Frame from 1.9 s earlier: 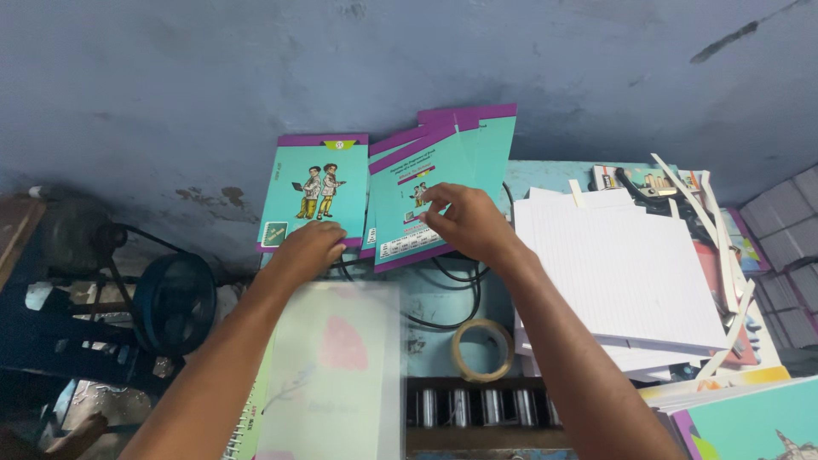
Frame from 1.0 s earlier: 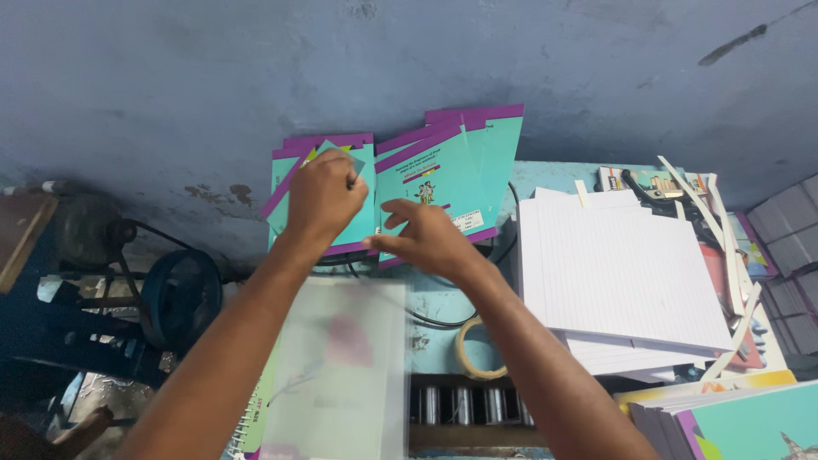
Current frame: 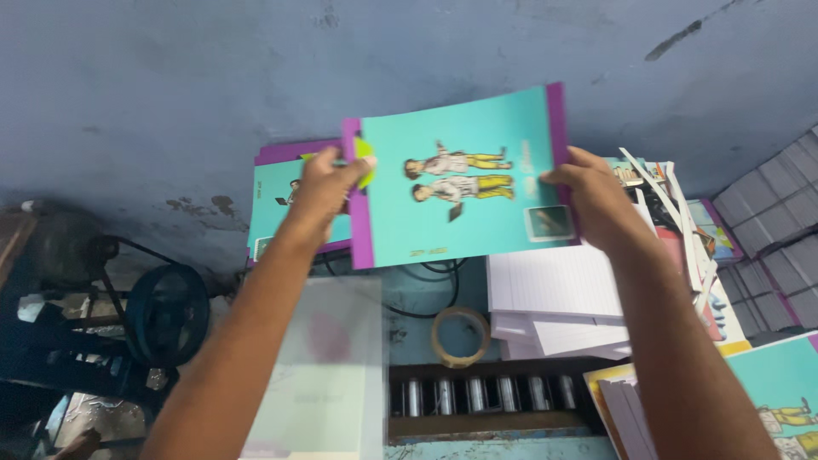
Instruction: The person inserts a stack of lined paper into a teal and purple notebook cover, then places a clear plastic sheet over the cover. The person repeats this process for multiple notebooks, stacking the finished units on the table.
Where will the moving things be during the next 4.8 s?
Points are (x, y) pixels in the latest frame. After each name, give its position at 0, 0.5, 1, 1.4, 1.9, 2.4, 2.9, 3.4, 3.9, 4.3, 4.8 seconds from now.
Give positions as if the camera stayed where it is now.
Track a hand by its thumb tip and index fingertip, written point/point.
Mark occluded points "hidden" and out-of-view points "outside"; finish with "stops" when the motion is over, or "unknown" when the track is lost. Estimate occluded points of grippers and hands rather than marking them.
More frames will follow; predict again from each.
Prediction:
teal and purple front cover with two cartoon students: (460, 179) (574, 226) (586, 247) (578, 252) (576, 254) (574, 255) (568, 253) (582, 254) stops
teal and purple back cover with white reverse: (417, 191) (417, 191) (417, 191) (417, 191) (417, 191) (417, 191) (412, 193) (416, 176) (414, 157) (446, 113) (426, 159)
left hand: (369, 163)/(365, 158) (484, 224)/(486, 222) (498, 244)/(493, 240) (495, 247)/(491, 241) (492, 248)/(488, 242) (492, 250)/(474, 225) (422, 255)/(419, 222) (411, 211)/(412, 196) (459, 164)/(469, 148) (387, 131)/(303, 107) (365, 195)/(357, 174)
right hand: (549, 174)/(538, 164) (654, 220)/(643, 210) (659, 244)/(650, 237) (643, 257)/(637, 249) (636, 261)/(641, 246) (636, 262)/(654, 242) (638, 260)/(656, 240) (596, 213)/(615, 178) (474, 174)/(468, 156) (534, 132)/(519, 124) (544, 175)/(538, 169)

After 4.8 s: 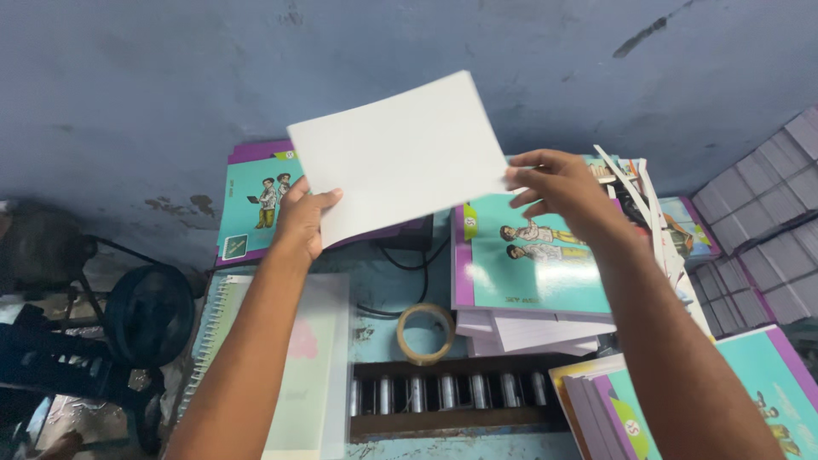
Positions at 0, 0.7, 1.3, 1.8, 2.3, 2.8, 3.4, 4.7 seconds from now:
teal and purple front cover with two cartoon students: (542, 250) (547, 251) (545, 250) (545, 251) (548, 251) (551, 249) (553, 245) (597, 222)
teal and purple back cover with white reverse: (396, 156) (356, 212) (349, 213) (349, 213) (349, 213) (349, 213) (349, 213) (322, 184)
stack of lined paper: hidden (546, 311) (544, 313) (545, 312) hidden hidden hidden (594, 226)
left hand: (339, 193)/(332, 172) (302, 229)/(290, 228) (361, 234)/(348, 220) (461, 261)/(460, 265) (460, 261)/(458, 262) (457, 262)/(455, 264) (456, 258)/(456, 267) (275, 240)/(272, 223)
right hand: (513, 171)/(508, 166) (621, 256)/(626, 263) (613, 258)/(619, 268) (615, 259)/(615, 266) (617, 257)/(613, 252) (619, 257)/(614, 258) (623, 256)/(610, 255) (675, 250)/(663, 231)

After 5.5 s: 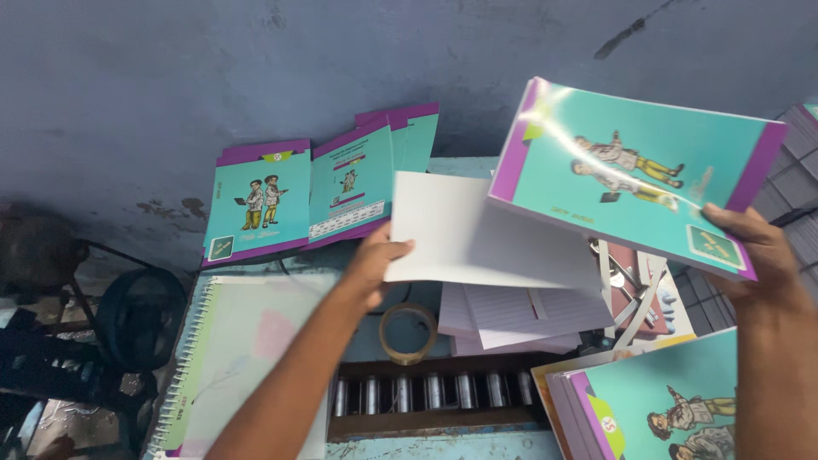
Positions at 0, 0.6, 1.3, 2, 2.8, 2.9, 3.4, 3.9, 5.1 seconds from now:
teal and purple front cover with two cartoon students: (633, 172) (549, 221) (532, 242) (527, 244) (566, 192) (562, 199) (563, 211) stops
teal and purple back cover with white reverse: (486, 236) (506, 289) hidden hidden hidden hidden hidden hidden hidden
stack of lined paper: (629, 176) (546, 224) (524, 303) (521, 304) (572, 126) (570, 136) (571, 164) (572, 151) (571, 164)
left hand: (413, 242)/(418, 224) (418, 216)/(451, 236) (462, 243)/(464, 240) (457, 228)/(461, 233) (471, 214)/(462, 192) (469, 221)/(461, 199) (470, 218)/(458, 187) (471, 217)/(466, 193) (467, 220)/(456, 201)
right hand: (714, 211)/(691, 199) (625, 234)/(610, 222) (598, 248)/(591, 247) (592, 253)/(590, 240) (623, 217)/(638, 183) (619, 223)/(634, 190) (631, 228)/(631, 199) (632, 222)/(634, 194) (624, 224)/(626, 200)

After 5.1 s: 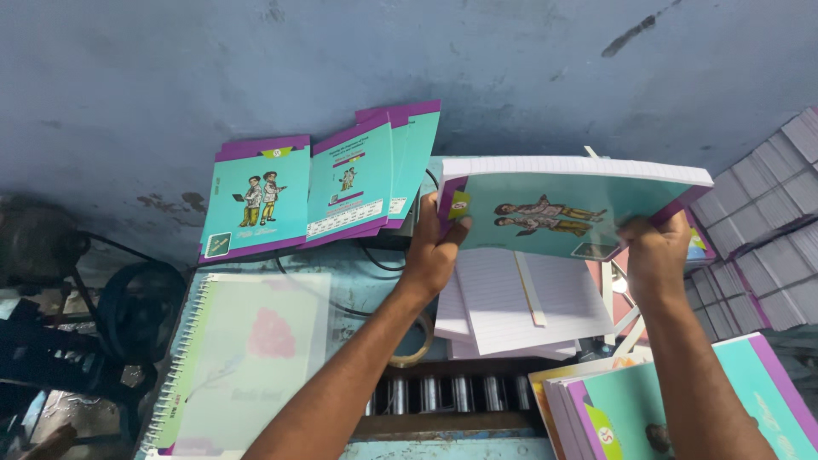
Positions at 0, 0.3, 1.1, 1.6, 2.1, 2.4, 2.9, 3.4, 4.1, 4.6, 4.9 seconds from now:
teal and purple front cover with two cartoon students: (562, 215) (560, 207) (534, 256) stops
stack of lined paper: (575, 165) (575, 155) (534, 323) (530, 324) (525, 328) (498, 338) stops
clear plastic sheet: (257, 360) (257, 360) (257, 360) (257, 360) (257, 360) (257, 360) (269, 361) (266, 362) (263, 360) (340, 359) (391, 260)
left hand: (467, 221)/(456, 201) (466, 206)/(457, 192) (463, 243)/(461, 241) (462, 248)/(455, 243) (448, 248)/(429, 239) (354, 280)/(361, 266) (319, 306)/(328, 267) (317, 291)/(320, 269) (314, 276)/(317, 271) (294, 219)/(298, 219) (302, 195)/(304, 192)
right hand: (628, 227)/(631, 203) (624, 225)/(628, 201) (603, 250)/(603, 229) (591, 254)/(615, 232) (590, 249)/(628, 215) (584, 232)/(638, 196) (548, 236)/(578, 204) (493, 258)/(504, 229) (442, 271)/(450, 242) (452, 287)/(444, 258) (553, 265)/(494, 263)

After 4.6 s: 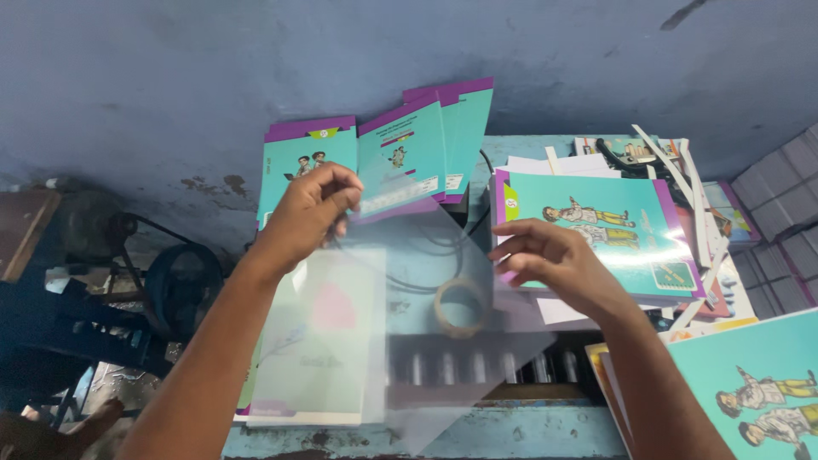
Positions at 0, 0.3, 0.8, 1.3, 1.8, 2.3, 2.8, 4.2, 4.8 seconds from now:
teal and purple front cover with two cartoon students: (592, 233) (592, 233) (592, 233) (592, 233) (592, 233) (585, 235) (582, 236) (634, 191) (635, 200)
stack of lined paper: (633, 298) (633, 298) (633, 298) (633, 298) (633, 298) (611, 288) (605, 289) (715, 122) (721, 137)
clear plastic sheet: (428, 319) (471, 228) (583, 217) (602, 232) (596, 231) (590, 233) (586, 235) (644, 189) (645, 197)
left hand: (355, 194)/(358, 194) (361, 171)/(361, 169) (477, 200)/(467, 180) (505, 213)/(492, 199) (502, 217)/(486, 199) (497, 223)/(476, 202) (497, 223)/(480, 218) (508, 187)/(507, 169) (509, 198)/(502, 172)
right hand: (511, 261)/(498, 234) (621, 237)/(552, 238) (663, 227)/(659, 215) (667, 234)/(674, 242) (659, 245)/(665, 247) (656, 248)/(673, 236) (657, 245)/(645, 244) (671, 221)/(695, 188) (682, 223)/(689, 190)

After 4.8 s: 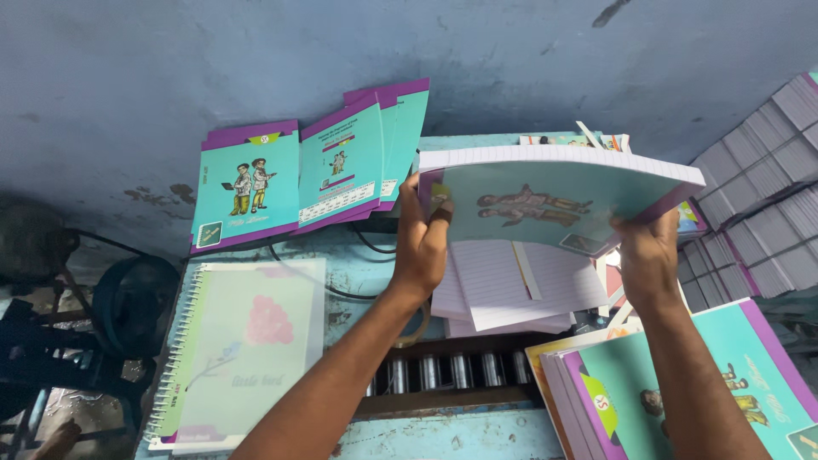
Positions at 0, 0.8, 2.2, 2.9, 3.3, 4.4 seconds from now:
teal and purple front cover with two cartoon students: (547, 204) (611, 219) (722, 408) (718, 405) (708, 405) (708, 396)
stack of lined paper: (559, 153) (608, 221) (716, 406) (712, 403) (703, 404) hidden
clear plastic sheet: (547, 204) (611, 219) (721, 407) (718, 404) (708, 405) (708, 396)
stack of lined paper: (520, 275) (520, 275) (520, 275) (520, 275) (520, 275) (506, 243)
narrow cream paper strip: (525, 268) (525, 268) (525, 268) (525, 268) (525, 268) (511, 223)
left hand: (445, 202)/(438, 175) (496, 213)/(488, 202) (624, 410)/(597, 385) (603, 398)/(565, 400) (605, 401)/(561, 412) (490, 296)/(467, 248)
right hand: (617, 220)/(622, 188) (727, 213)/(759, 159) (775, 364)/(770, 330) (770, 365)/(764, 337) (771, 366)/(779, 333) (514, 244)/(576, 210)

